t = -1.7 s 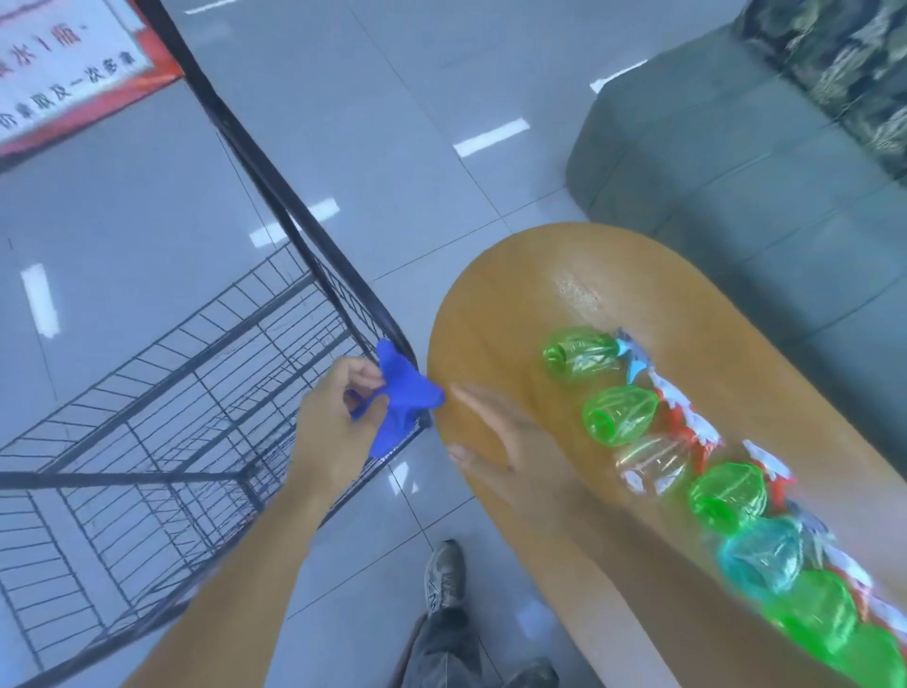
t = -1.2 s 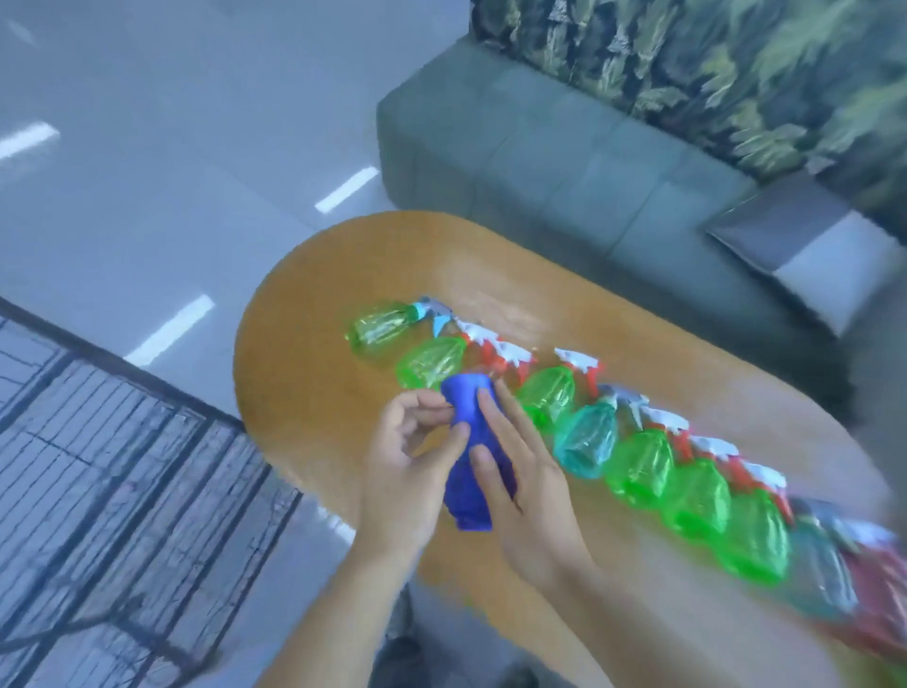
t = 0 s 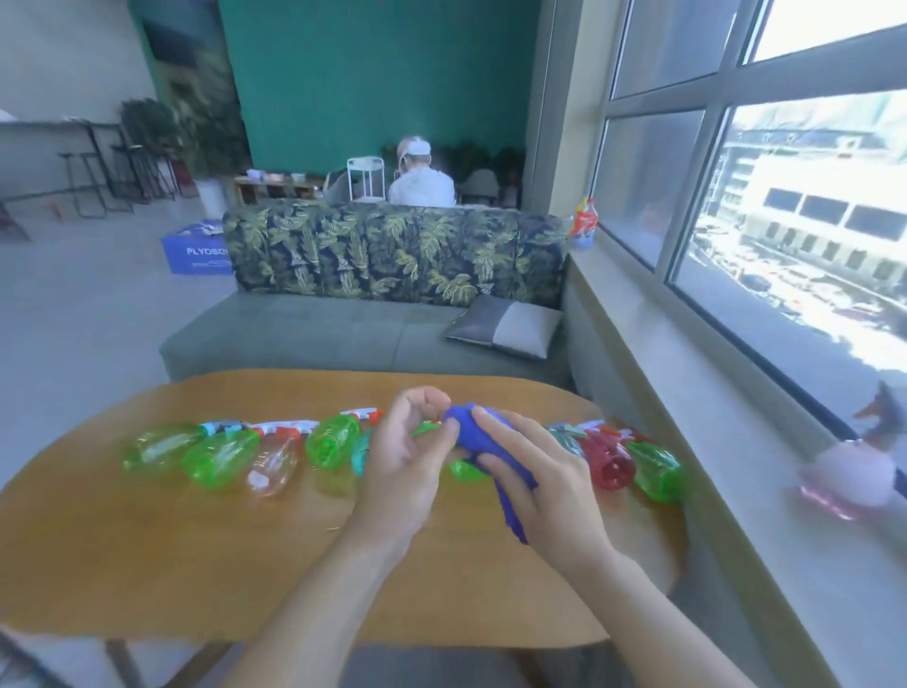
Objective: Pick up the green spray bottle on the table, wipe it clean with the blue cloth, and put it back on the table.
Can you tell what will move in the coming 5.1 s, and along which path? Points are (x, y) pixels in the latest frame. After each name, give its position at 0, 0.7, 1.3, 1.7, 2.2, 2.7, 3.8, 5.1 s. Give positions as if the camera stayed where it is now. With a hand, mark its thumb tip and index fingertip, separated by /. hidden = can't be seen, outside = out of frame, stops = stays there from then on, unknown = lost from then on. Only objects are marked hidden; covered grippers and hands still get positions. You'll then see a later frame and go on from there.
blue cloth: (492, 454) (306, 451) (278, 446) (274, 447) (461, 493) (487, 496) (446, 503) (450, 509)
green spray bottle with blue-grey trigger: (173, 444) (173, 444) (163, 438) (129, 417) (404, 457) (437, 493) (433, 517) (433, 526)
left hand: (449, 425)/(449, 412) (186, 448)/(175, 431) (157, 465)/(122, 426) (143, 439)/(92, 425) (435, 495)/(391, 441) (401, 490)/(413, 465) (402, 512)/(413, 486) (402, 510)/(415, 487)
right hand: (491, 447)/(480, 409) (298, 448)/(290, 424) (276, 439)/(269, 425) (272, 446)/(259, 423) (459, 467)/(449, 446) (487, 482)/(479, 454) (440, 483)/(434, 460) (441, 497)/(435, 476)

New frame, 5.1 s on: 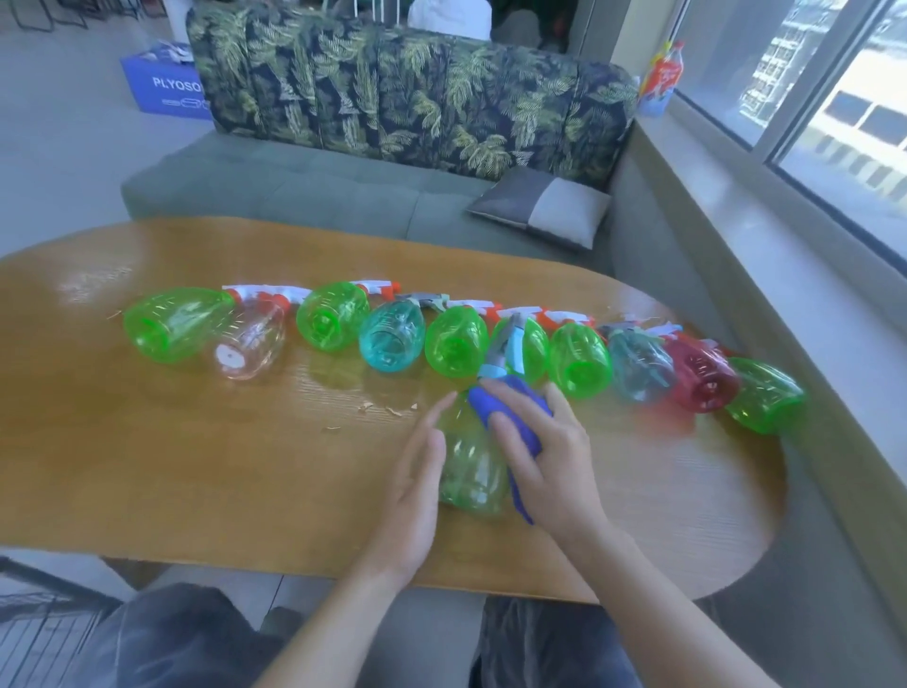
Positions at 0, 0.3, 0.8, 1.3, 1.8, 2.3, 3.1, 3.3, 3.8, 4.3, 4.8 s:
blue cloth: (510, 426) (505, 416) (504, 413) (470, 464) (470, 467) (498, 416) (496, 413) (527, 419) (489, 436) (510, 418) (481, 495)
green spray bottle with blue-grey trigger: (478, 443) (469, 439) (468, 430) (462, 426) (461, 428) (465, 444) (457, 442) (470, 437) (463, 454) (473, 452) (471, 443)
left hand: (441, 420)/(458, 390) (465, 445)/(452, 389) (451, 428)/(445, 381) (426, 419)/(439, 384) (428, 417)/(442, 383) (431, 421)/(444, 388) (465, 451)/(443, 388) (469, 445)/(446, 383) (436, 439)/(450, 393) stops
right hand: (500, 409)/(489, 378) (499, 394)/(485, 366) (499, 389)/(486, 360) (457, 476)/(440, 447) (452, 482)/(437, 447) (487, 398)/(475, 370) (490, 394)/(477, 366) (522, 378)/(510, 356) (478, 430)/(465, 403) (499, 396)/(484, 372) (479, 501)/(458, 473)

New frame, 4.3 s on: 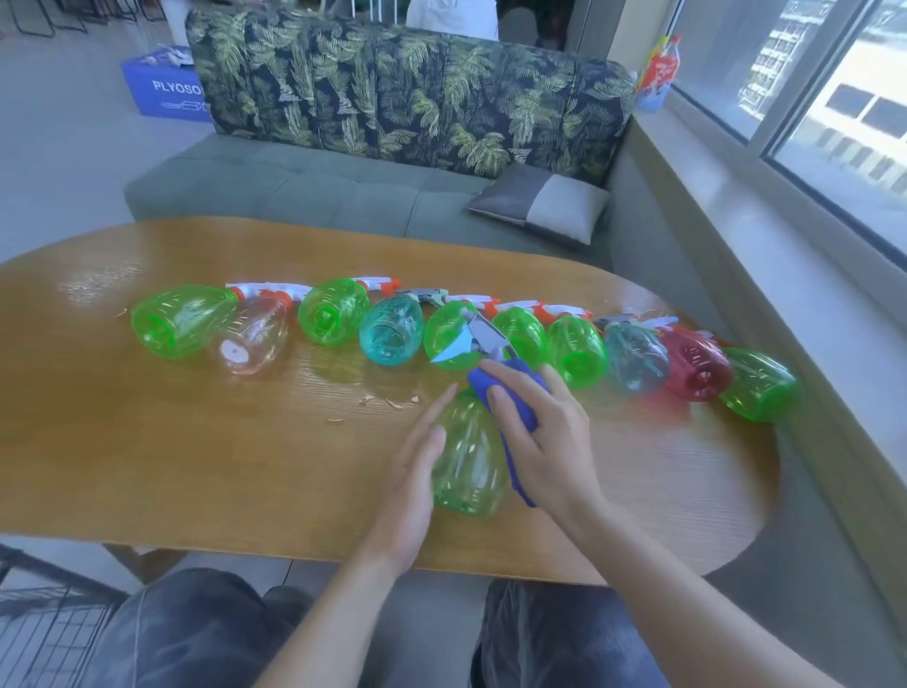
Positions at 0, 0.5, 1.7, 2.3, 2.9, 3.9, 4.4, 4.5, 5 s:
blue cloth: (507, 406) (479, 478) (522, 462) (499, 414) (504, 410) (495, 416) (480, 486) (529, 460) (528, 457)
left hand: (445, 429)/(459, 387) (440, 426)/(455, 386) (470, 439)/(447, 376) (439, 421)/(450, 380) (449, 423)/(460, 384) (443, 425)/(456, 386) (434, 419)/(451, 384) (458, 431)/(454, 382) (460, 432)/(456, 376)
right hand: (496, 384)/(482, 361) (477, 485)/(457, 458) (528, 418)/(516, 393) (486, 400)/(474, 373) (496, 394)/(482, 367) (485, 403)/(472, 379) (473, 500)/(453, 472) (523, 432)/(508, 407) (529, 420)/(521, 393)

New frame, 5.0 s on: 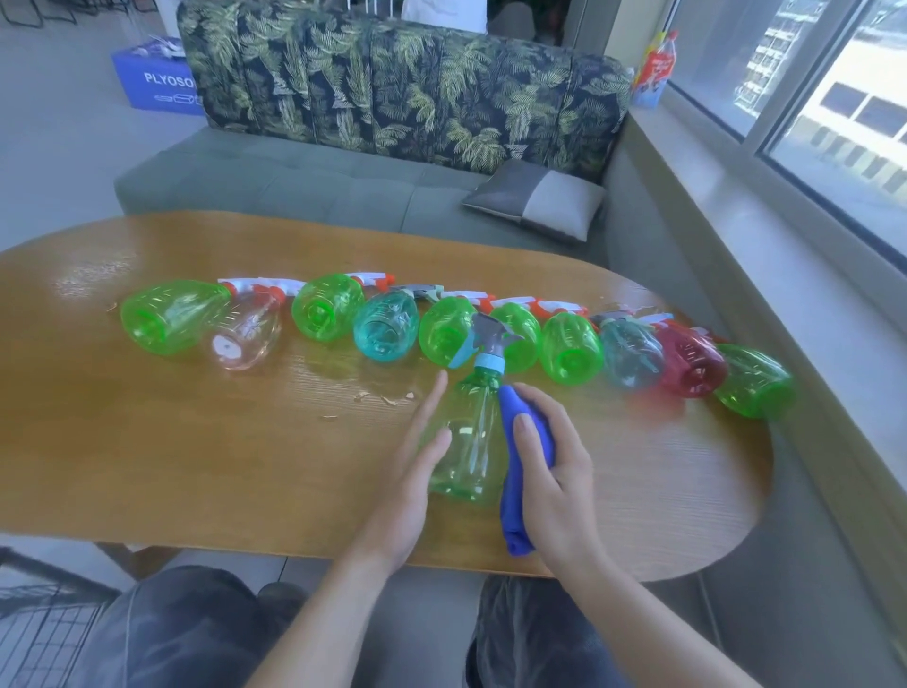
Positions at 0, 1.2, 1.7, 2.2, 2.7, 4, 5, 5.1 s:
blue cloth: (522, 454) (496, 406) (462, 495) (480, 421) (482, 484) (479, 431) (463, 499) (474, 468)
left hand: (453, 429)/(449, 373) (438, 416)/(449, 380) (433, 422)/(450, 383) (431, 416)/(445, 380) (445, 420)/(446, 383) (428, 413)/(439, 376) (430, 419)/(448, 382) (432, 420)/(449, 383)
right hand: (523, 416)/(515, 389) (487, 385)/(475, 357) (457, 516)/(433, 490) (473, 413)/(460, 389) (476, 492)/(457, 466) (470, 433)/(457, 406) (452, 519)/(432, 494) (463, 491)/(445, 466)

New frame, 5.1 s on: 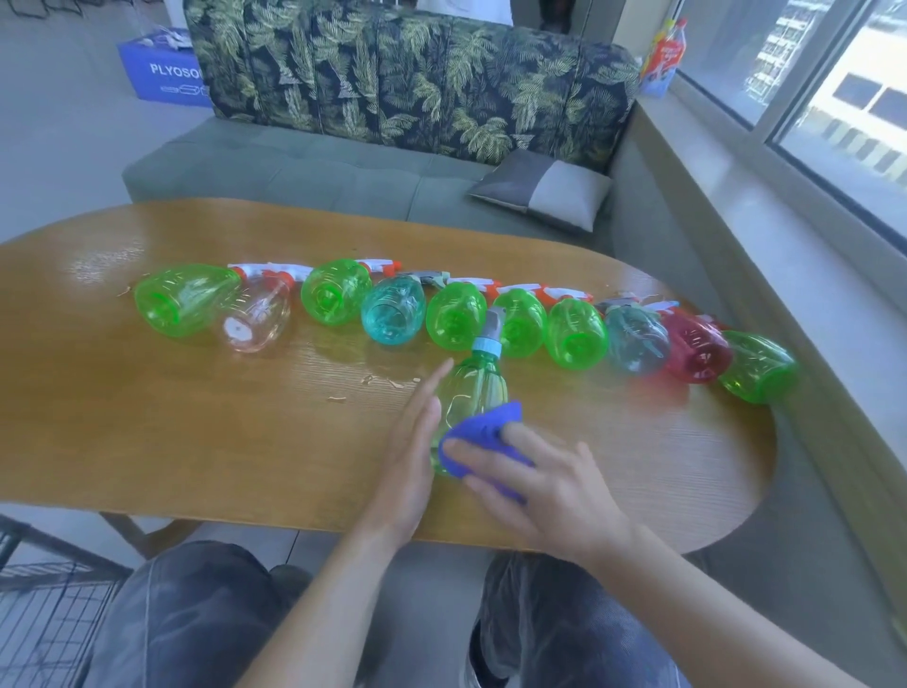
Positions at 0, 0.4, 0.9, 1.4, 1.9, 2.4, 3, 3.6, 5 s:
blue cloth: (482, 443) (488, 416) (512, 452) (529, 444) (502, 403) (471, 460) (462, 461) (480, 417) (510, 391)
green spray bottle with blue-grey trigger: (472, 403) (465, 408) (461, 402) (475, 414) (468, 419) (464, 414) (469, 414) (457, 419) (464, 408)
left hand: (440, 398)/(457, 363) (439, 392)/(454, 359) (467, 409)/(448, 354) (441, 408)/(462, 366) (448, 403)/(461, 366) (440, 404)/(457, 372) (448, 402)/(461, 373) (434, 398)/(453, 372) (446, 393)/(455, 356)
right hand: (470, 464)/(453, 440) (478, 420)/(466, 395) (507, 445)/(493, 415) (524, 407)/(516, 381) (501, 369)/(486, 352) (464, 471)/(445, 446) (447, 480)/(427, 464) (466, 420)/(455, 395) (510, 361)/(496, 339)

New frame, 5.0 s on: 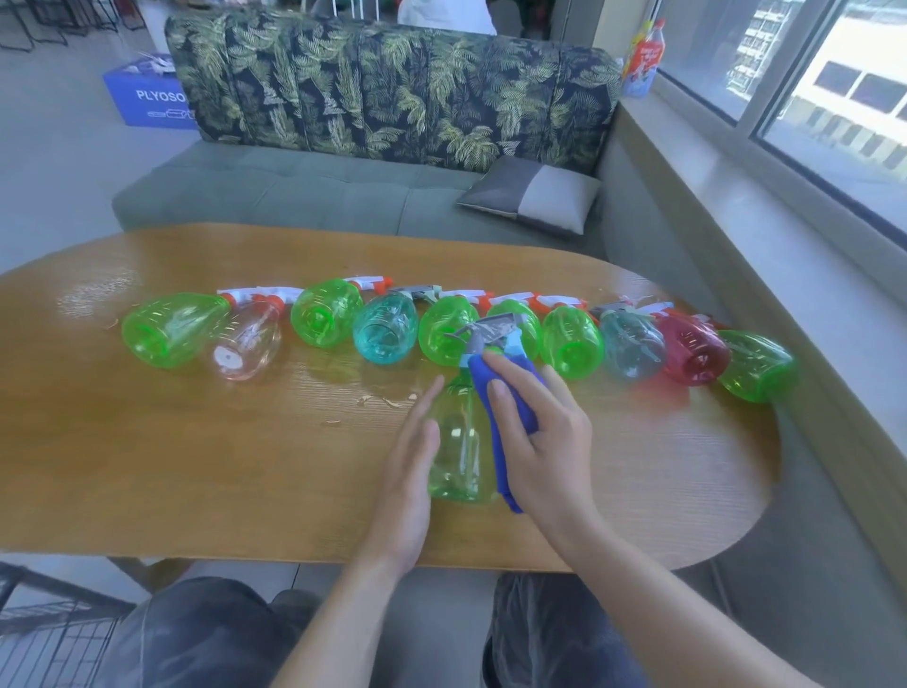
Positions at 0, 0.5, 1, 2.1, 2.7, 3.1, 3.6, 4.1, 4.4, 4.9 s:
blue cloth: (506, 410) (469, 478) (484, 408) (466, 492) (532, 469) (523, 430) (470, 486) (469, 451) (482, 472) (478, 444)
left hand: (441, 415)/(448, 375) (436, 414)/(449, 382) (434, 412)/(447, 379) (433, 413)/(449, 382) (458, 432)/(441, 374) (448, 425)/(455, 381) (440, 424)/(454, 382) (429, 416)/(441, 377) stops
right hand: (504, 380)/(489, 357) (457, 499)/(435, 474) (468, 401)/(456, 378) (452, 515)/(434, 487) (527, 415)/(514, 400) (519, 394)/(508, 367) (455, 507)/(435, 480) (448, 459)/(435, 432) (471, 489)/(454, 459) (463, 454)/(449, 426)

